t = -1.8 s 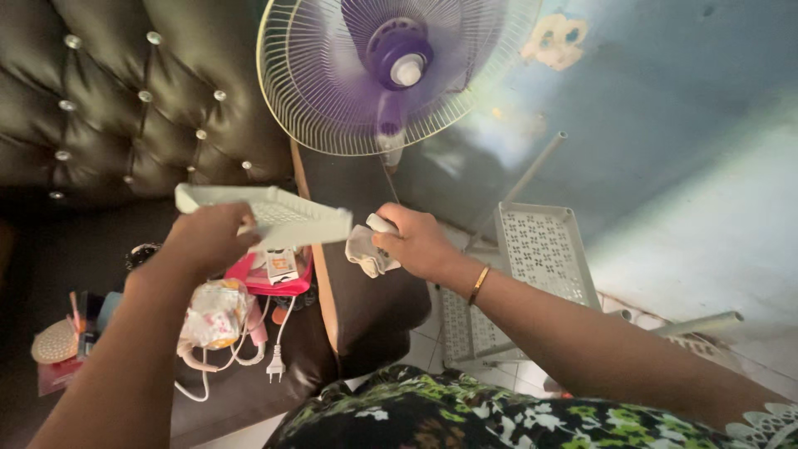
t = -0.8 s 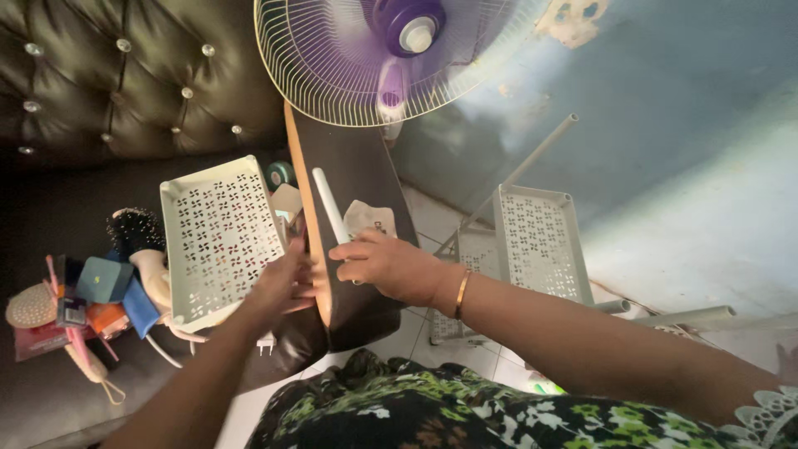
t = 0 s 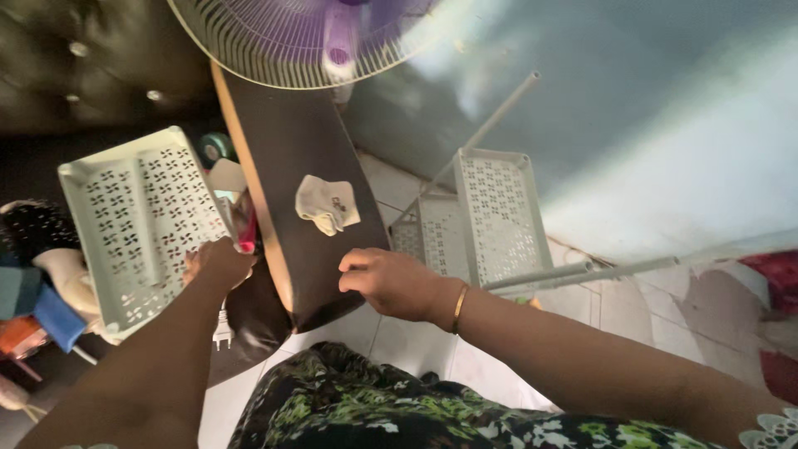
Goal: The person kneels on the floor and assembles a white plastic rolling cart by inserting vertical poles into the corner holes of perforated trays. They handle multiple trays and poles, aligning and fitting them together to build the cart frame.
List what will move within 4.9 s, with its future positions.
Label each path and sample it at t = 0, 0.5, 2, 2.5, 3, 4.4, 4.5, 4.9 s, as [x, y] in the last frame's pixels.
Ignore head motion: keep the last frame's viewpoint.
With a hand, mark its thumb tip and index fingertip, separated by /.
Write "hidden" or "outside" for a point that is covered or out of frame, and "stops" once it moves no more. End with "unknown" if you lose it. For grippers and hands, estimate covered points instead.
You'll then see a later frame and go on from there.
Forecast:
white plastic pole: [536, 277] [536, 277] [525, 276] [486, 215] [223, 231] hidden hidden hidden
left hand: [253, 260]/[230, 248] [252, 283]/[234, 271] [455, 288]/[450, 291] [468, 279]/[472, 272] [264, 240]/[257, 230] [535, 303]/[540, 274] [522, 310]/[529, 277] [513, 329]/[514, 287]
right hand: [368, 288]/[351, 292] [465, 209]/[462, 206] [505, 304]/[501, 295] [497, 230]/[486, 223] [323, 273]/[292, 263] [560, 287]/[562, 289] [563, 297]/[562, 295] [567, 300]/[562, 294]

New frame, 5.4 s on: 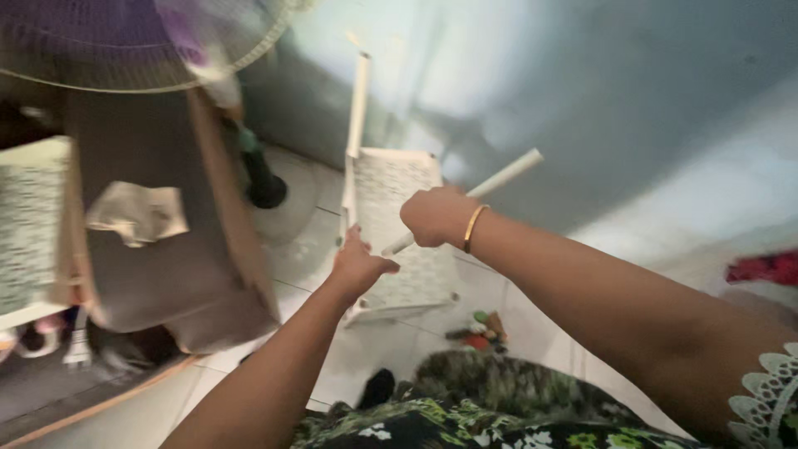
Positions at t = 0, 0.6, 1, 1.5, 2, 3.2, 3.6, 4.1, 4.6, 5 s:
white plastic pole: [461, 202] [79, 247] [17, 255] outside outside outside outside outside hidden hidden
white plastic pole: [359, 104] [359, 104] [359, 104] [376, 115] [390, 132] [103, 241] outside [4, 241] hidden hidden
white perforated tray: [401, 224] [401, 224] [401, 224] [401, 224] [401, 224] [401, 224] [401, 224] [401, 224] [435, 189] [447, 191]
white rolling cart frame: [387, 268] [387, 268] [387, 268] [387, 268] [387, 268] [387, 268] [387, 268] [387, 268] [402, 239] [407, 234]
left hand: [400, 269]/[361, 223] [70, 317]/[62, 307] [32, 323]/[7, 317] [217, 186]/[206, 148] [368, 226]/[360, 190] [116, 232]/[118, 222] [18, 297]/outside [88, 207]/[59, 163] [405, 250]/[391, 262] [425, 268]/[422, 276]
right hand: [428, 234]/[426, 230] [160, 218]/[146, 212] [294, 177]/[306, 176] [382, 148]/[388, 146] [375, 177]/[380, 172] [102, 188]/[105, 176] [264, 184]/[265, 185] [470, 226]/[470, 230] [494, 265]/[497, 257] [499, 251]/[498, 245]

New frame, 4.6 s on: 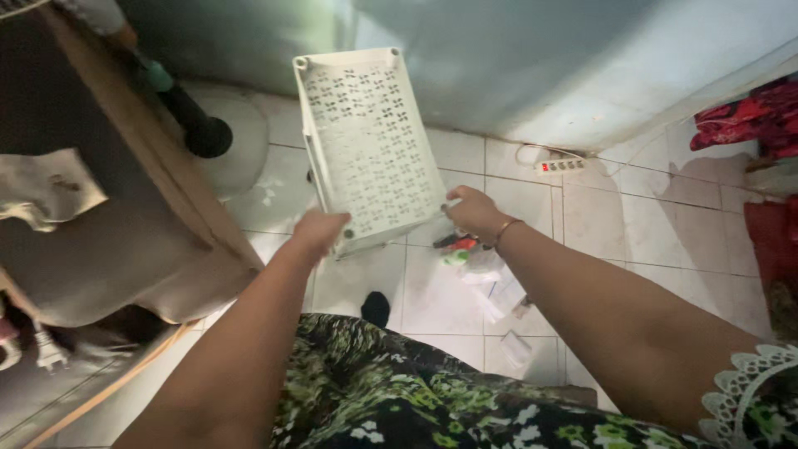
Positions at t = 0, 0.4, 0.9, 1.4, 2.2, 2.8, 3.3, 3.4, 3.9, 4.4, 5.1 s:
white perforated tray: [368, 143] [385, 141] [409, 127] [422, 133] [465, 133] [452, 153] [451, 166] [453, 169] [459, 189] [458, 185] [468, 193]
white rolling cart frame: [349, 193] [355, 186] [370, 180] [380, 191] [425, 189] [417, 201] [407, 204] [407, 208] [417, 222] [419, 223] [437, 223]
left hand: [348, 214]/[337, 227] [376, 226]/[375, 233] [420, 229]/[426, 227] [315, 150]/[316, 151] [377, 157]/[382, 164] [373, 199]/[371, 209] [353, 184]/[346, 186] [361, 153]/[360, 167] [369, 146]/[369, 145] [371, 146]/[372, 144] [413, 86]/[400, 67]
right hand: [447, 213]/[450, 202] [451, 196]/[450, 189] [443, 206]/[451, 181] [447, 209]/[440, 206] [371, 157]/[375, 152] [361, 198]/[363, 184] [364, 115]/[371, 99] [365, 117]/[375, 102] [379, 133]/[383, 137] [382, 134]/[385, 142] [545, 154]/[543, 153]

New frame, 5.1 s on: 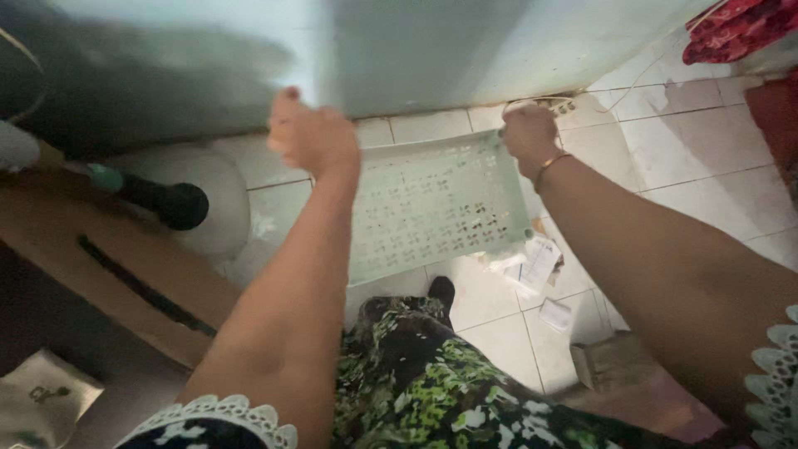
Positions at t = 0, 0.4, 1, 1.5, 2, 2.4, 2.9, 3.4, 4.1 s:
white perforated tray: [430, 206] [380, 223] [368, 239] [373, 221] [377, 208] [395, 194] [373, 182] [344, 132] [320, 70]
white rolling cart frame: [411, 237] [378, 244] [365, 263] [371, 253] [380, 241] [385, 248] [362, 241] [355, 212] [325, 196]
left hand: [319, 114]/[295, 96] [511, 149]/[477, 139] [477, 162]/[463, 153] [485, 158]/[469, 144] [256, 192]/[236, 190] [293, 219]/[274, 195] [408, 200]/[405, 181] [457, 220]/[449, 188] [506, 122]/[485, 86]
right hand: [509, 134]/[506, 131] [490, 146]/[486, 155] [444, 150]/[440, 159] [450, 142]/[444, 155] [414, 137]/[415, 135] [462, 204]/[463, 182] [478, 223]/[469, 200] [452, 189]/[484, 114] [482, 95]/[510, 85]

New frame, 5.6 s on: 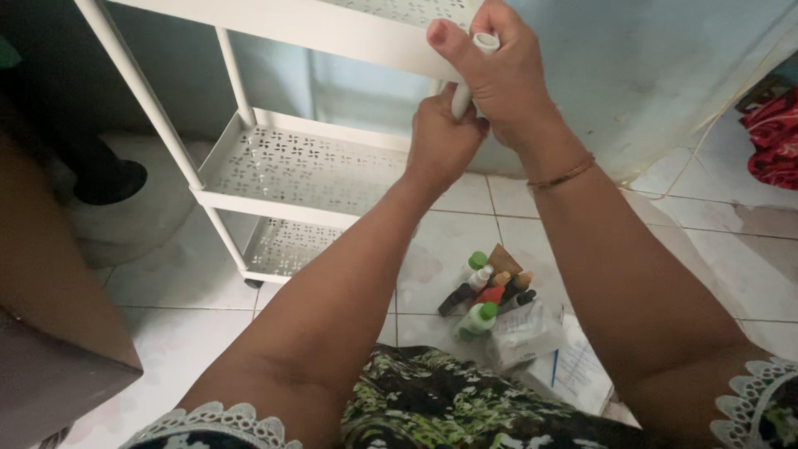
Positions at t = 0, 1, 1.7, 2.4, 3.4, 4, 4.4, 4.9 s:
white perforated tray: [318, 19] outside outside [671, 125] [490, 213] [457, 201] [436, 212] [436, 212]
white rolling cart frame: [312, 175] [308, 193] [340, 186] stops
white plastic pole: [459, 110] [450, 137] [482, 159] [482, 159] [482, 159] [482, 159] [482, 159] [475, 161]
left hand: [482, 117]/[476, 107] [496, 106]/[488, 130] [368, 3]/[323, 8] [649, 144]/[591, 115] [421, 242]/[421, 256] [387, 235]/[379, 226] [408, 229]/[388, 205] [418, 217]/[405, 195]
right hand: [443, 32]/[478, 51] [468, 15]/[499, 40] [465, 14]/[509, 48] [672, 217]/[720, 193] [471, 205]/[483, 223] [450, 199]/[436, 196] [477, 223]/[475, 187] [449, 160]/[443, 186]

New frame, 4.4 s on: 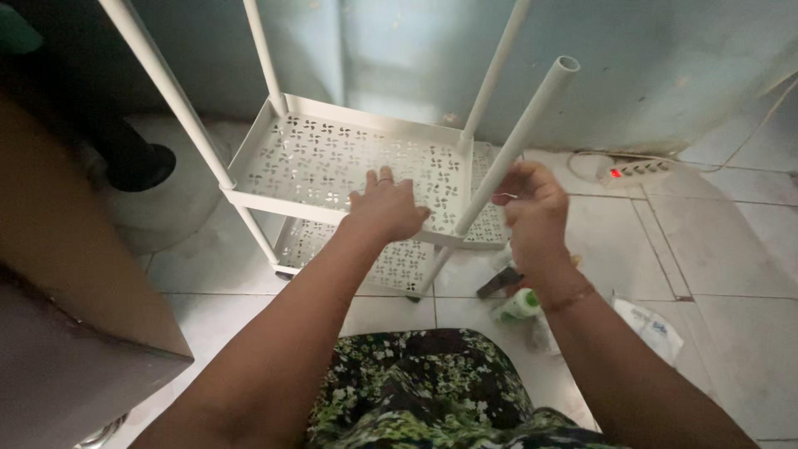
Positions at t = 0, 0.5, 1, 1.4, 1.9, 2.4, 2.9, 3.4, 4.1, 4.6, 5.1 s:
white plastic pole: [514, 147] [509, 144] [502, 129] [530, 117] [494, 217] hidden hidden hidden hidden hidden hidden
white plastic pole: [495, 72] [495, 72] [495, 72] [495, 72] [495, 72] [495, 72] [475, 96] [478, 84] hidden hidden hidden
left hand: [430, 211]/[409, 184] [441, 199]/[427, 173] [438, 196]/[426, 178] [439, 196]/[429, 176] [435, 204]/[426, 183] [434, 209]/[426, 184] [434, 217]/[427, 189] [435, 222]/[428, 191] [437, 216]/[432, 184] [439, 212]/[428, 183] [294, 161]/[286, 137]
right hand: [506, 207]/[506, 167] [478, 138]/[469, 167] [470, 127]/[474, 162] [494, 123]/[501, 159] [484, 193]/[483, 193] [477, 185]/[479, 171] [468, 112]/[480, 104] [473, 66]/[484, 71] [469, 228]/[465, 216] [498, 142]/[496, 135] [328, 197]/[321, 181]

